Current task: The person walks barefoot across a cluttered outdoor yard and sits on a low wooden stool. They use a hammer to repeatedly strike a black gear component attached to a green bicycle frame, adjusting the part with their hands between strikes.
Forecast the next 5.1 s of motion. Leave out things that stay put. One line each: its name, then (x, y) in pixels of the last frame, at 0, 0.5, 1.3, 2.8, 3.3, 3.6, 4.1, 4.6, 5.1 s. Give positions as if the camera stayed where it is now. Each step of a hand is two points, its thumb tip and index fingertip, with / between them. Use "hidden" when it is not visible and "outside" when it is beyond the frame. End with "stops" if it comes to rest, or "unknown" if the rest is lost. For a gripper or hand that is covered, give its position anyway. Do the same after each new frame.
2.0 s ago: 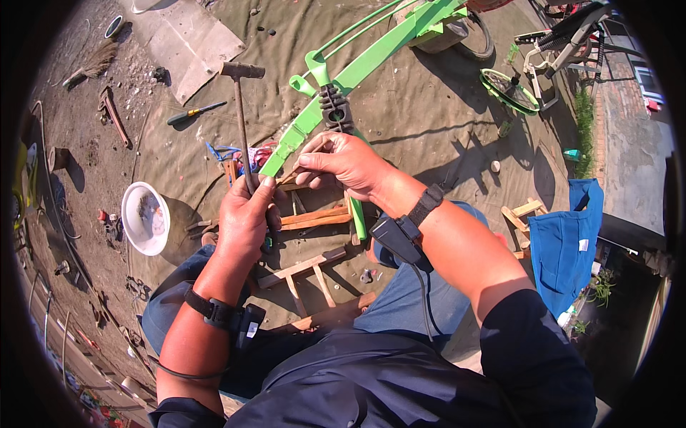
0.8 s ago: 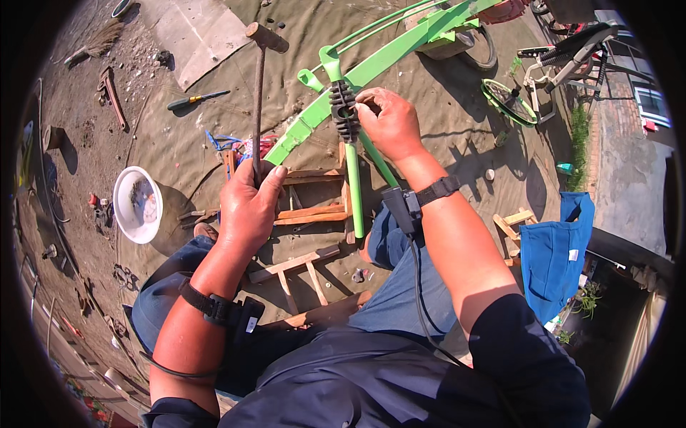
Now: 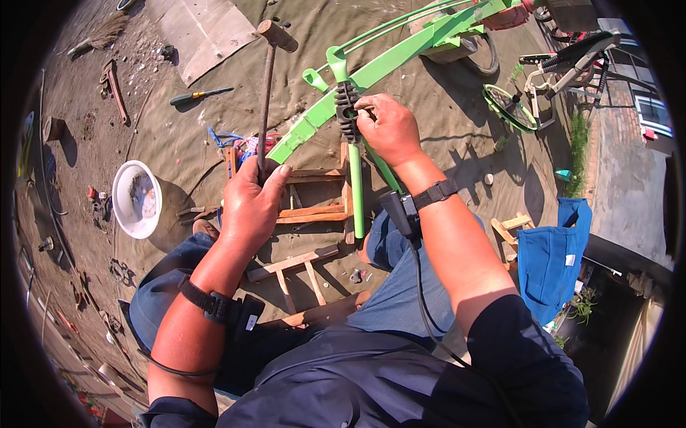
long-handled metal hammer: (265, 100) (266, 99) (277, 104) (314, 142) (307, 131) (313, 138) (305, 132) (294, 120) (289, 119)
left hand: (285, 168)/(279, 177) (287, 169)/(279, 180) (291, 172)/(284, 181) (289, 209)/(276, 208) (289, 206)/(277, 205) (292, 208)/(277, 209) (288, 207)/(274, 207) (282, 196)/(269, 195) (282, 190)/(267, 196)
right hand: (363, 114)/(359, 106) (363, 113)/(359, 105) (359, 114)/(356, 105) (349, 113)/(348, 106) (351, 112)/(352, 105) (348, 111)/(348, 104) (354, 114)/(353, 107) (367, 108)/(365, 103) (376, 97)/(371, 82)

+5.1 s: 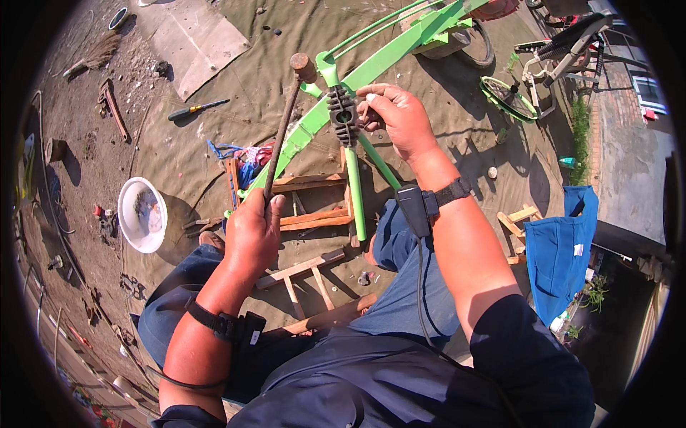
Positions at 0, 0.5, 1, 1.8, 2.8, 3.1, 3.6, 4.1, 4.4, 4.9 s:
long-handled metal hammer: (282, 128) (280, 129) (268, 126) (271, 124) (274, 129) (272, 129) (276, 129) (275, 129) (277, 129) (321, 149)
thin metal punch: (367, 110) (369, 86) hidden hidden (371, 156) (383, 111) (361, 110) (360, 110) (361, 111) hidden
left hand: (280, 199)/(266, 206) (279, 197)/(267, 204) (273, 191)/(263, 201) (275, 189)/(265, 197) (279, 191)/(268, 199) (275, 191)/(264, 205) (277, 192)/(265, 203) (276, 193)/(265, 206) (279, 194)/(265, 205) (298, 214)/(279, 220)
right hand: (367, 99)/(362, 84) (368, 89)/(360, 95) (341, 169)/(359, 165) (347, 189)/(356, 185) (366, 169)/(367, 156) (380, 114)/(372, 112) (360, 113)/(359, 107) (360, 113)/(357, 109) (357, 114)/(356, 108) (351, 114)/(350, 112)

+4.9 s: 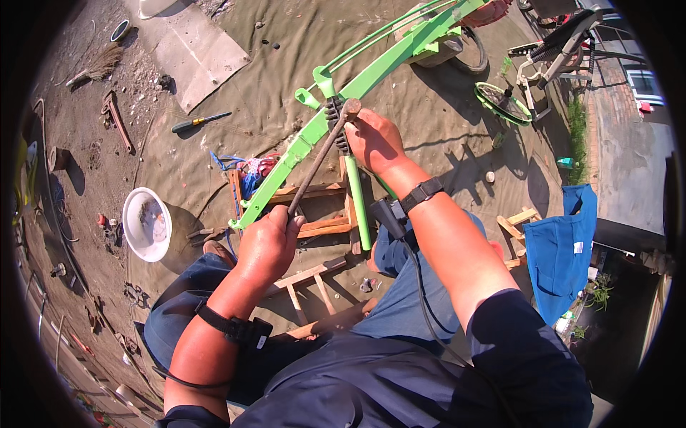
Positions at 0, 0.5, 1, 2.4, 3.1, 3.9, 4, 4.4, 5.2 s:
long-handled metal hammer: (320, 158) (316, 161) (307, 161) (293, 149) (307, 165) (282, 142) (282, 142) (283, 148) (297, 149)
left hand: (300, 221)/(282, 226) (298, 226)/(282, 230) (290, 228)/(278, 228) (288, 217)/(274, 220) (291, 230)/(280, 231) (281, 215)/(267, 215) (281, 214)/(267, 216) (283, 215)/(266, 218) (291, 218)/(274, 222)
right hand: (348, 125)/(348, 122) (342, 128)/(345, 124) (338, 128)/(345, 125) (343, 131)/(342, 124) (337, 132)/(345, 130) (350, 132)/(349, 124) (349, 140)/(344, 130) (352, 141)/(347, 132) (355, 141)/(347, 131)

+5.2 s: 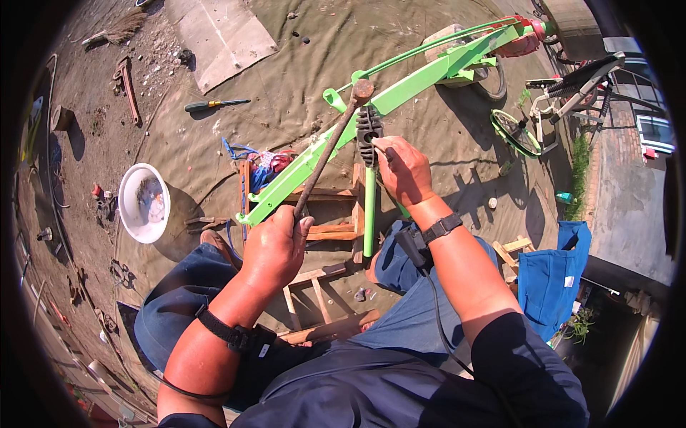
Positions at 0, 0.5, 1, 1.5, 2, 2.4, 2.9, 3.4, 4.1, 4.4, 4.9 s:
long-handled metal hammer: (327, 152) (348, 184) (357, 197) (346, 189) (353, 190) (349, 182) (309, 138) (311, 138) (348, 173) (351, 179) (344, 175)
thin metal punch: (379, 149) hidden hidden hidden hidden hidden (401, 137) (388, 136) hidden hidden hidden
left hand: (311, 222)/(292, 224) (315, 243)/(300, 245) (310, 248)/(296, 247) (306, 244)/(296, 240) (313, 243)/(300, 240) (314, 238)/(298, 238) (296, 211)/(280, 213) (297, 212)/(281, 215) (316, 233)/(300, 234) stops
right hand: (382, 153)/(377, 142) (380, 150)/(375, 140) (377, 147)/(373, 136) (377, 148)/(374, 136) (377, 146)/(374, 137) (379, 146)/(377, 137) (395, 138)/(394, 132) (386, 137)/(385, 132) (379, 137)/(381, 132) (380, 139)/(376, 131) (374, 141)/(376, 138)

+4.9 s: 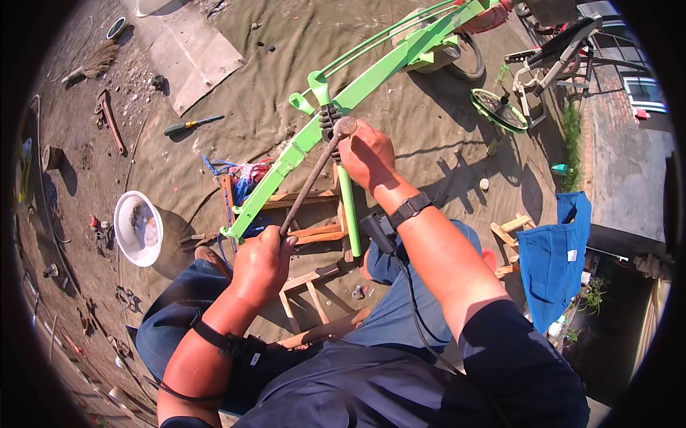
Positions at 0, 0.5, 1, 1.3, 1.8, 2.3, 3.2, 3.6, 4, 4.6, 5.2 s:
long-handled metal hammer: (313, 177) (315, 176) (278, 148) (281, 152) (317, 180) (316, 179) (314, 184) (317, 182) (282, 152) (264, 139) (258, 138)
left hand: (293, 242)/(276, 244) (291, 237)/(277, 238) (274, 223)/(261, 223) (276, 224)/(260, 226) (295, 242)/(279, 244) (294, 242)/(278, 243) (292, 240)/(276, 244) (290, 239)/(275, 239) (276, 223)/(264, 224) (272, 205)/(265, 217) (268, 202)/(263, 214)
right hand: (342, 138)/(343, 134) (341, 139)/(348, 137) (349, 136)/(348, 131) (346, 137)/(345, 130) (346, 140)/(345, 133) (341, 140)/(344, 134) (339, 142)/(343, 135) (341, 141)/(345, 134) (342, 143)/(338, 135) (337, 183)/(349, 179) (334, 188)/(342, 193)

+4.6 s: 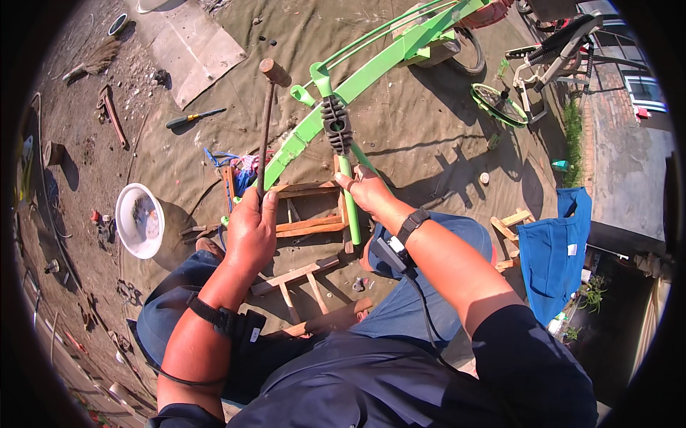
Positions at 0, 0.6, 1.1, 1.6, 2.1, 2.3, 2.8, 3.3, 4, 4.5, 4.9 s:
long-handled metal hammer: (265, 129) (258, 129) (257, 132) (252, 136) (252, 146) (255, 148) (255, 150) (263, 160) (263, 173) stops
green bicycle frame with black ribbed component: (348, 90) (347, 89) (326, 103) (329, 107) (327, 105) (325, 104) (325, 105) (321, 110) stops
left hand: (272, 194)/(265, 207) (268, 192)/(263, 204) (268, 189)/(266, 201) (262, 192)/(259, 207) (266, 194)/(263, 211) (267, 195)/(265, 212) (268, 196)/(265, 211) (278, 197)/(276, 209) (268, 224)/(267, 227) (265, 222)/(258, 225) (260, 221)/(254, 223)
right hand: (337, 175)/(349, 171) (334, 179)/(342, 185) (316, 197)/(327, 202) (319, 197)/(330, 203) (316, 195)/(325, 205) (316, 195)/(324, 202) (318, 196)/(325, 204) (314, 202)/(323, 208) (313, 201)/(321, 208) (313, 201)/(320, 208) (311, 204)/(317, 215)

